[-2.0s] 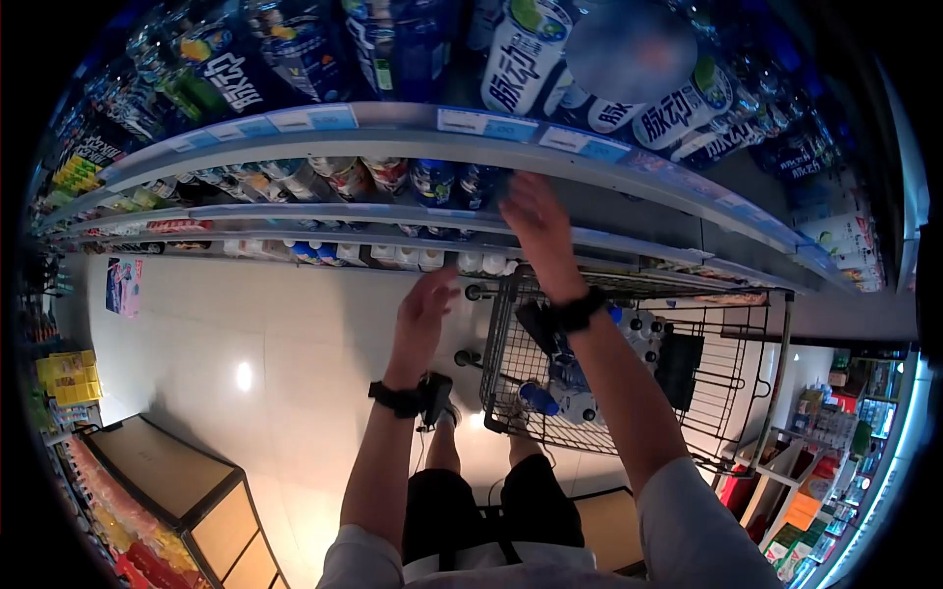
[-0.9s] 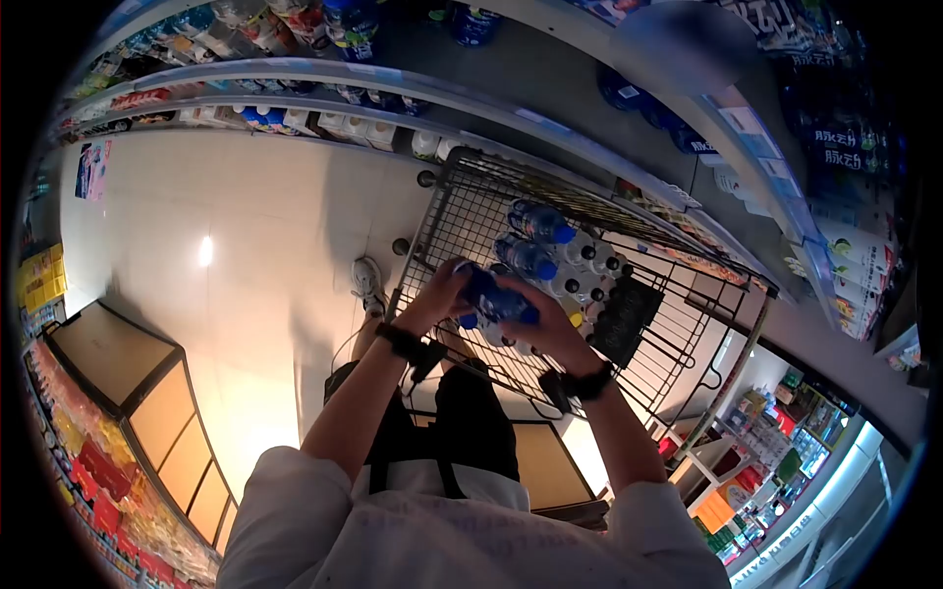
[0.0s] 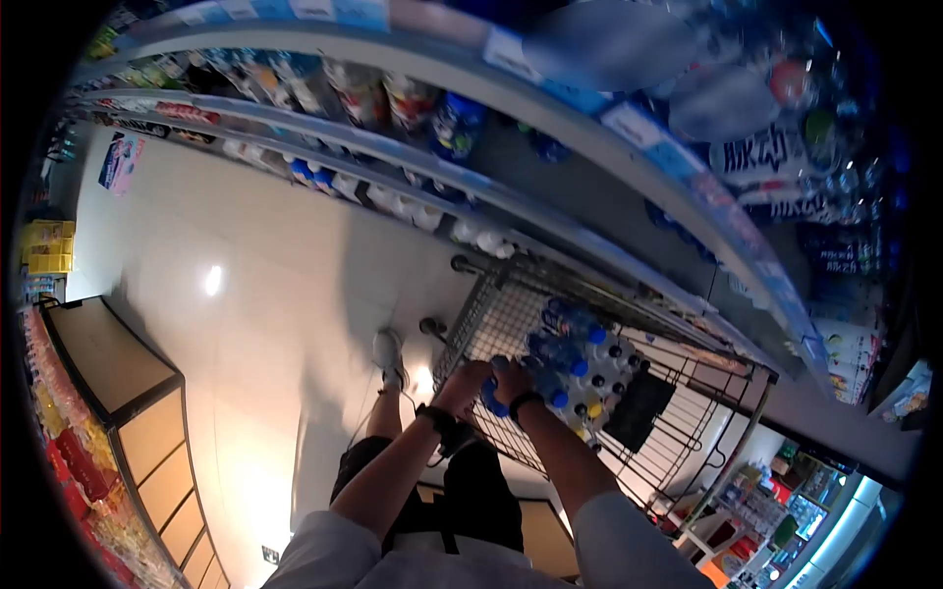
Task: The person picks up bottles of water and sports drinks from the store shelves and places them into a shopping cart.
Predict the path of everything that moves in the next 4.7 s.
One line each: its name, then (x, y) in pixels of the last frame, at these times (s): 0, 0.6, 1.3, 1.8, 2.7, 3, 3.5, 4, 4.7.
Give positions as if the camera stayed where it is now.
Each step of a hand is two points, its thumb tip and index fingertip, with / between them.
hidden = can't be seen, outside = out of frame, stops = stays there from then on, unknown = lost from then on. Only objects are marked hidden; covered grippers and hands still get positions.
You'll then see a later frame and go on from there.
small blue bottle with blue cap: (458, 127) (459, 126) (502, 351) (515, 394) (518, 354) stops
small blue bottle with blue cap: (550, 146) (550, 146) (550, 146) (550, 146) (550, 146) (550, 146) (565, 145) (551, 359) (533, 329)
left hand: (484, 375)/(491, 366) (417, 147)/(426, 129) (468, 369)/(477, 311) (511, 406)/(508, 368) (438, 360)/(451, 355) (381, 277)/(398, 270) (465, 229)/(484, 222) (536, 355)/(541, 328) (520, 358)/(519, 352)
right hand: (496, 382)/(494, 365) (462, 139)/(492, 107) (468, 366)/(510, 332) (514, 412)/(514, 376) (514, 347)/(516, 334) (521, 217)/(524, 200) (551, 135)/(591, 125) (528, 376)/(561, 343) (535, 337)/(535, 318)

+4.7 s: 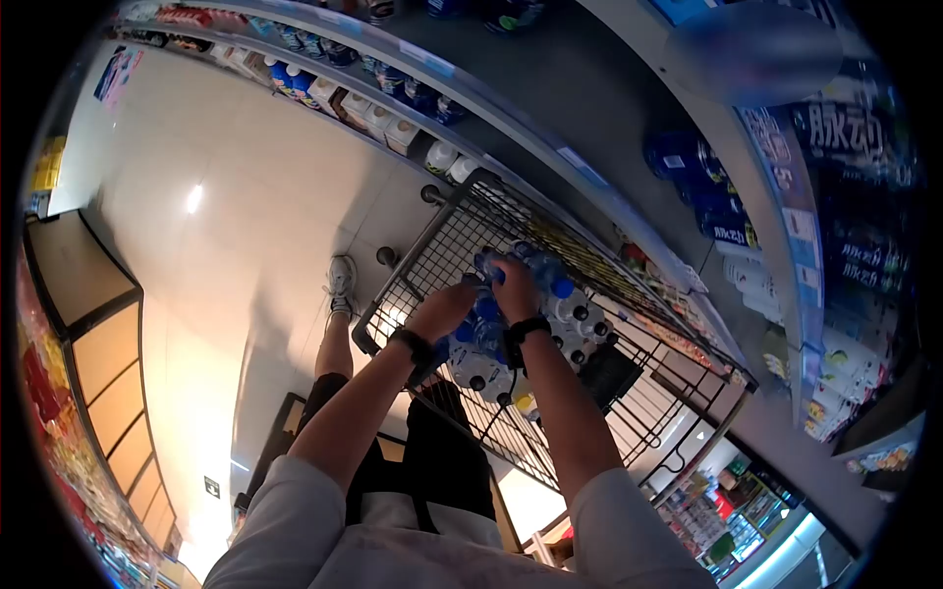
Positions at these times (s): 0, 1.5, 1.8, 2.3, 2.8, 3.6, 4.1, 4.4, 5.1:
wire shopping cart: (553, 331) (553, 331) (553, 331) (553, 331) (553, 331) (548, 349) (489, 331) (458, 312) (430, 294)
small blue bottle with blue cap: hidden (485, 43) (528, 91) (518, 294) (506, 242) (489, 251) (489, 251) (489, 251) hidden
pale drink bottle with yellow cap: outside outside outside outside outside outside outside outside (296, 239)
left hand: (470, 298)/(471, 291) (414, 67)/(418, 18) (413, 127)/(436, 42) (479, 357)/(484, 292) (404, 320)/(399, 291) (359, 333)/(371, 313) (337, 328)/(335, 330) (301, 314)/(302, 309) (276, 242)/(283, 240)
right hand: (493, 278)/(496, 257) (417, 17)/outside (479, 98)/(525, 68) (508, 317)/(530, 287) (508, 254)/(514, 230) (439, 357)/(442, 343) outside outside (277, 271)/(291, 220)

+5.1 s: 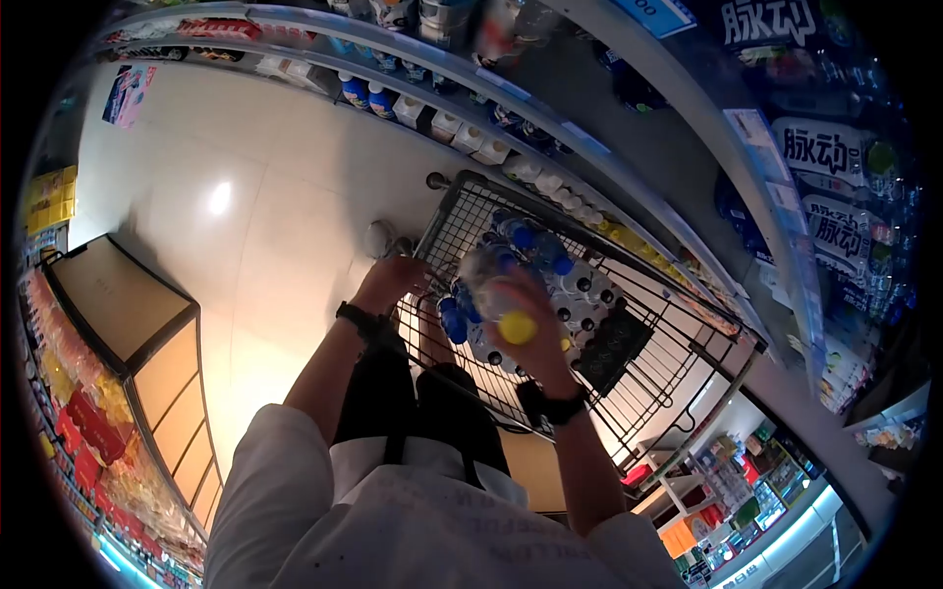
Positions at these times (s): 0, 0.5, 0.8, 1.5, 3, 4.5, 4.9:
wire shopping cart: (575, 317) (559, 304) (562, 303) (558, 313) stops
pale drink bottle with yellow cap: (498, 294) (418, 314) (420, 322) (427, 325) stops
pale drink bottle with yellow cap: (508, 29) (508, 29) (508, 29) (526, 22) (441, 307) (444, 300) (444, 300)
blue sports drink with orange cap: (446, 19) (446, 19) (446, 19) (446, 19) (446, 19) (486, 253) (464, 263)
left hand: (424, 275)/(425, 271) (423, 253)/(418, 260) (419, 260)/(423, 261) (518, 80)/(486, 21) (408, 298)/(414, 282) (455, 291)/(456, 232) (451, 306)/(449, 268)
right hand: (486, 321)/(497, 281) (416, 331)/(402, 310) (418, 336)/(399, 304) (515, 51)/(556, 4) (439, 316)/(431, 282) (484, 284)/(486, 238) (469, 272)/(468, 259)

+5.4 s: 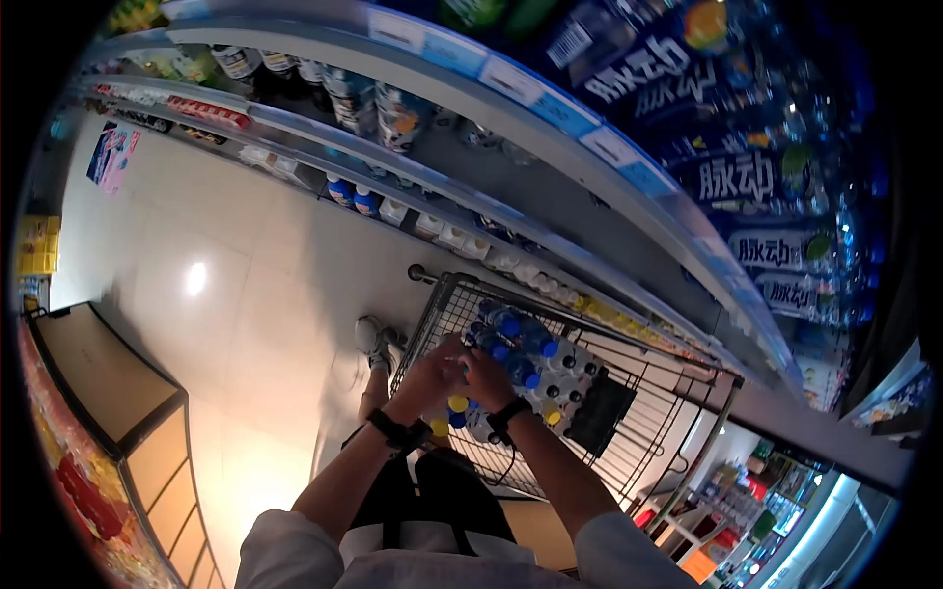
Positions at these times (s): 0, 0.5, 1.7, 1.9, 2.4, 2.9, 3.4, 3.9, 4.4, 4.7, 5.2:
blue sports drink with orange cap: (401, 118) (401, 111) (498, 341) (486, 343) (471, 334) (478, 335) stops
blue sports drink with orange cap: (351, 100) (351, 100) (351, 100) (351, 100) (351, 100) (351, 100) (357, 87) (416, 187) (507, 370) (504, 329) (495, 314)
left hand: (456, 364)/(457, 337) (373, 143)/(363, 99) (481, 379)/(473, 328) (470, 371)/(461, 332) (450, 370)/(450, 344) (358, 285)/(358, 260) (320, 106)/(320, 80) (366, 244)/(364, 179) (479, 414)/(482, 356) (482, 362)/(476, 306) (454, 363)/(461, 345)
right hand: (460, 374)/(463, 359) (396, 141)/(428, 90) (493, 362)/(508, 331) (478, 355)/(486, 327) (468, 348)/(471, 319) (478, 324)/(481, 303) (338, 131)/(379, 62) (395, 242)/(450, 174) (498, 391)/(528, 363) (489, 334)/(521, 312) (484, 316)/(509, 312)

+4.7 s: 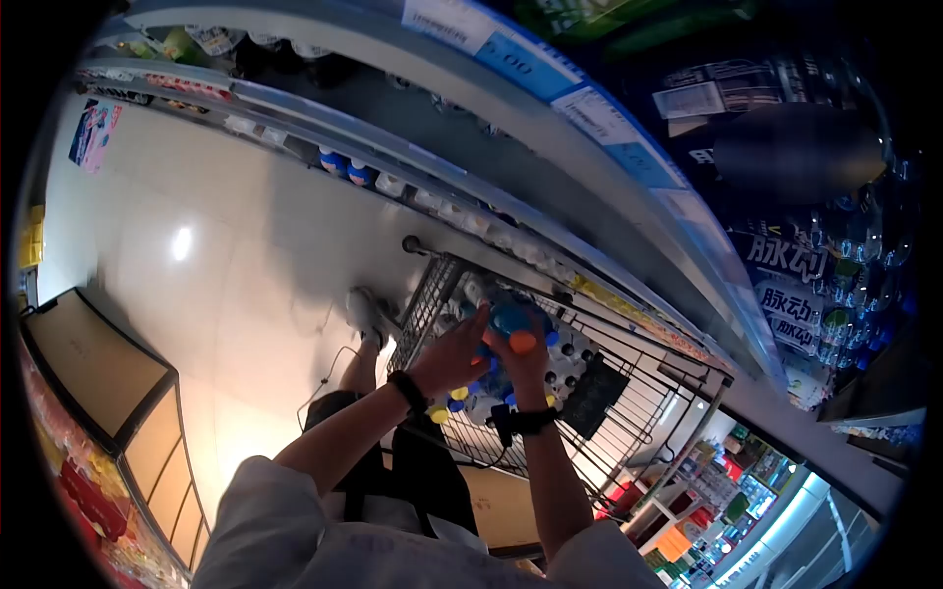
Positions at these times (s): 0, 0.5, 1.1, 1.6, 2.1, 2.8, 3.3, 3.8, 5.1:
wire shopping cart: (557, 375) (561, 387) (543, 398) (555, 417) (535, 400) (529, 376) (534, 377) (535, 376) (551, 376)
blue sports drink with orange cap: (510, 325) (498, 301) (514, 315) stops
left hand: (489, 360)/(483, 303) (458, 357)/(464, 338) (410, 414)/(409, 408) (386, 420)/(391, 400) (417, 363)/(413, 353) (423, 338)/(421, 330) (426, 339)/(425, 333) (425, 341)/(427, 334) (431, 348)/(429, 339)
right hand: (495, 331)/(527, 306) (487, 305)/(511, 299) (502, 385)/(507, 373) (448, 434)/(448, 432) (437, 426)/(434, 424) (439, 410)/(445, 410) (441, 410)/(446, 413) (444, 410)/(449, 414) (455, 417)/(460, 418)

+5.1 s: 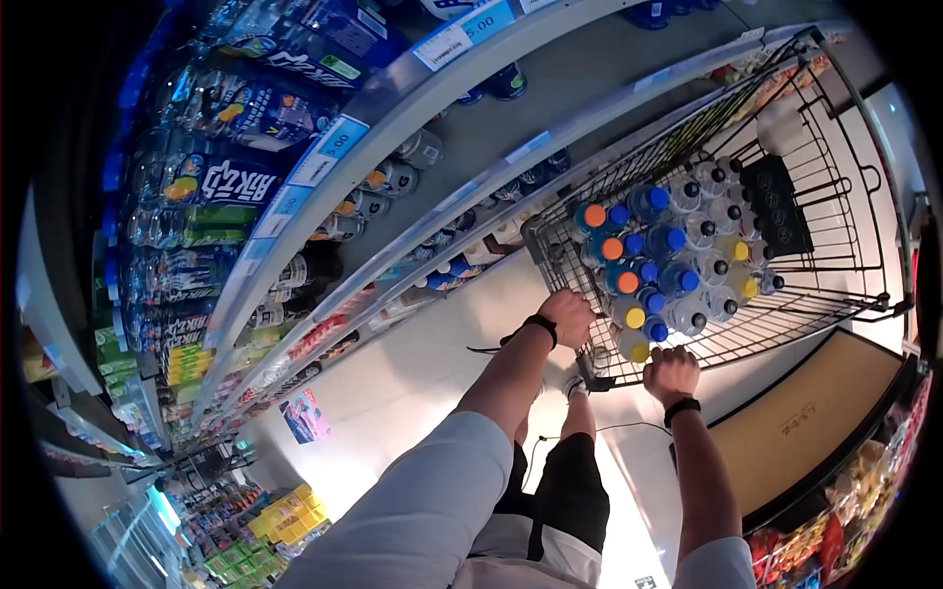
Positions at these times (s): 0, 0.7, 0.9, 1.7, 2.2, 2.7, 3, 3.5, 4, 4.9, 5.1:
wire shopping cart: (700, 243) (714, 258) (706, 264) (696, 284) stops
blue sports drink with orange cap: (623, 281) (619, 295) (612, 295) (606, 356) (608, 376) (610, 370) (614, 370) (624, 384) stops
blue sports drink with orange cap: (607, 249) (607, 249) (607, 249) (599, 313) (610, 343) (609, 341) (610, 338) (610, 338) (610, 338) (598, 349) (605, 346)
pale drink bottle with yellow cap: (417, 149) (417, 149) (417, 149) (417, 149) (417, 149) (417, 149) (417, 149) (422, 141) (404, 189) (627, 323) (620, 318)
left hand: (579, 326)/(575, 320) (581, 341)/(578, 336) (589, 330)/(590, 322) (597, 317)/(605, 311) (602, 343)/(612, 335) (598, 353)/(615, 329) (480, 266)/(487, 247) (386, 207)/(385, 186) (367, 196)/(390, 184) (595, 369)/(607, 346) (603, 353)/(609, 324)
right hand: (652, 362)/(658, 358) (623, 319)/(635, 295) (623, 299)/(622, 294) (610, 385)/(610, 365) (615, 378)/(612, 375) (606, 386)/(621, 356) (615, 378)/(629, 365) (357, 129)/(383, 100) (410, 219)/(407, 173) (626, 338)/(631, 313) (635, 327)/(628, 309)

